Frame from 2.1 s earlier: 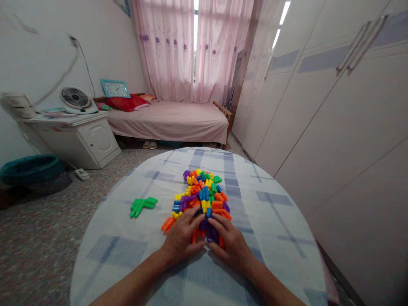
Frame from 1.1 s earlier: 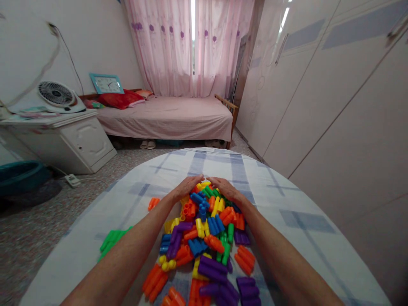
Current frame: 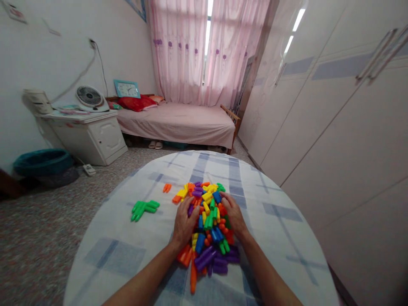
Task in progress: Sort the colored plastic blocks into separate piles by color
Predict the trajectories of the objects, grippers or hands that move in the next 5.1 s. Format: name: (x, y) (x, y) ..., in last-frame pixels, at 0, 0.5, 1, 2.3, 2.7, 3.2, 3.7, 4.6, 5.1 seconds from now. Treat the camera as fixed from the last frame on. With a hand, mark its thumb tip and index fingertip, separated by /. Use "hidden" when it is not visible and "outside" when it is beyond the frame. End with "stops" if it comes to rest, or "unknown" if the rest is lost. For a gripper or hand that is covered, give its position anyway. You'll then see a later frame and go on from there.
green plastic block: hidden hidden hidden (197, 223) (197, 222) (180, 202) (174, 201) (151, 195) (150, 192)
left hand: (197, 206)/(194, 197) (176, 196)/(179, 191) (189, 190)/(193, 192) (188, 216)/(186, 201) (185, 227)/(195, 216) (177, 214)/(175, 209) (173, 209)/(173, 204) (159, 208)/(155, 197) (181, 236)/(181, 229)
right hand: (223, 198)/(219, 193) (217, 224)/(224, 200) (205, 245)/(218, 215) (241, 211)/(239, 204) (240, 210)/(238, 205) (239, 210)/(237, 204) stops

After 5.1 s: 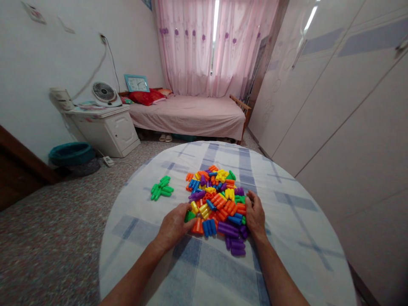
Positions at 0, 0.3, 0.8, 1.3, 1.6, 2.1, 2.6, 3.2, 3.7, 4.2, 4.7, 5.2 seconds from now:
green plastic block: (190, 217) (167, 181) hidden hidden hidden hidden hidden hidden hidden hidden hidden hidden
green plastic block: hidden hidden (239, 199) (239, 199) (229, 198) (228, 193) (178, 178) (176, 181) stops
left hand: (194, 218)/(193, 212) (171, 183)/(170, 176) (190, 185)/(192, 179) (226, 199)/(225, 196) (228, 200)/(228, 195) (228, 196)/(227, 194) (178, 181)/(178, 178) (188, 182)/(189, 177) (186, 178)/(191, 177) stops
right hand: (247, 198)/(247, 191) (248, 197)/(248, 191) (248, 198)/(247, 192) (248, 198)/(247, 192) (249, 198)/(247, 191) (248, 198)/(246, 191) (248, 198)/(246, 192) (257, 199)/(254, 194) (251, 200)/(250, 195) (246, 184)/(246, 179) (239, 171)/(234, 173) (227, 170)/(224, 165)

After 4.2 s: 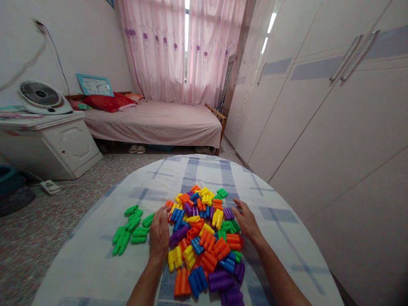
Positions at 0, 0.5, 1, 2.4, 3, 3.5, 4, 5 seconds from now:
yellow plastic block: hidden hidden hidden (205, 199) (218, 188) (225, 189) (233, 191) (233, 191)
right hand: (233, 207)/(232, 200) (224, 193)/(219, 193) (212, 194)/(208, 187) (212, 202)/(210, 191) (218, 194)/(220, 187) (223, 194)/(220, 187) (211, 203)/(210, 195) (212, 193)/(211, 185)

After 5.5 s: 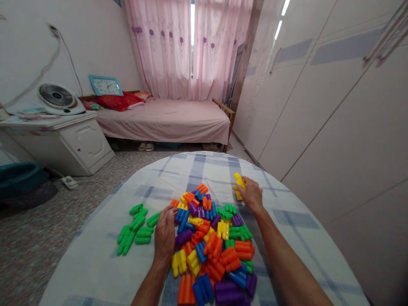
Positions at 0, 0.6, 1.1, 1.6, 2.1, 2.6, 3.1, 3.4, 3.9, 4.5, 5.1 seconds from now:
yellow plastic block: (240, 180) (248, 190) (248, 190) (248, 190) hidden hidden hidden hidden hidden hidden hidden
yellow plastic block: (223, 229) (223, 229) (221, 231) (237, 207) (251, 195) stops
green plastic block: (222, 212) (222, 212) (222, 212) (222, 212) (222, 212) (222, 212) (225, 208) (224, 198) (157, 213) (153, 212) hidden
green plastic block: (231, 208) (231, 208) (231, 208) (231, 208) (231, 208) (231, 208) (231, 208) (231, 208) (231, 208) (236, 205) (159, 206)
left hand: (171, 211)/(178, 210) (171, 211)/(179, 210) (171, 212)/(179, 210) (171, 212)/(179, 210) (171, 211)/(179, 211) (179, 216)/(183, 209) (223, 213)/(224, 209) (220, 201)/(222, 199) (153, 214)/(159, 208) (233, 205)/(236, 206) (155, 206)/(160, 206)
right hand: (238, 185)/(241, 179) (233, 220)/(233, 218) (225, 239)/(217, 224) (244, 215)/(236, 202) (256, 203)/(255, 194) (254, 213)/(249, 208) (255, 218)/(249, 212) stops

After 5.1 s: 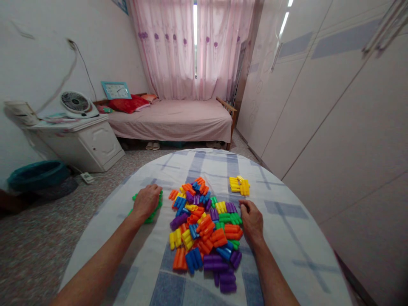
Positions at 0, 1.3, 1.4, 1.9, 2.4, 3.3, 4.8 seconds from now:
left hand: (157, 193)/(162, 194) (177, 201)/(181, 196) (177, 202)/(180, 197) (188, 204)/(192, 198) (223, 218)/(226, 216) (170, 210)/(171, 205) (171, 201)/(177, 199)
right hand: (243, 205)/(238, 202) (239, 206)/(237, 200) (238, 207)/(235, 202) (235, 205)/(231, 201) (237, 204)/(232, 202) (236, 204)/(231, 202) (218, 187)/(216, 181)

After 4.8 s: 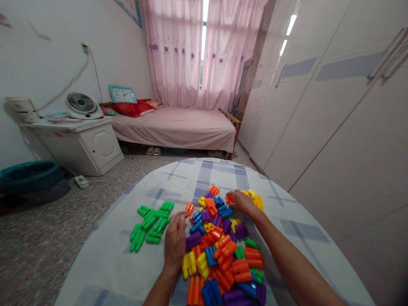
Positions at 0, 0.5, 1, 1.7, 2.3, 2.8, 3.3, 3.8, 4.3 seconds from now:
orange plastic block: (230, 199) (220, 180) stops
blue plastic block: (219, 201) (219, 201) (219, 201) (218, 200) (261, 222) (273, 235) (271, 257) stops
blue plastic block: (226, 212) (226, 212) (226, 212) (226, 212) (226, 212) (226, 212) (228, 210) (267, 232) (275, 241)
right hand: (230, 202)/(227, 195) (222, 186)/(217, 180) (215, 195)/(211, 188) (216, 204)/(214, 196) (262, 228)/(257, 218) (268, 235)/(264, 221) (230, 214)/(223, 203) (271, 240)/(262, 222) (277, 251)/(272, 234)

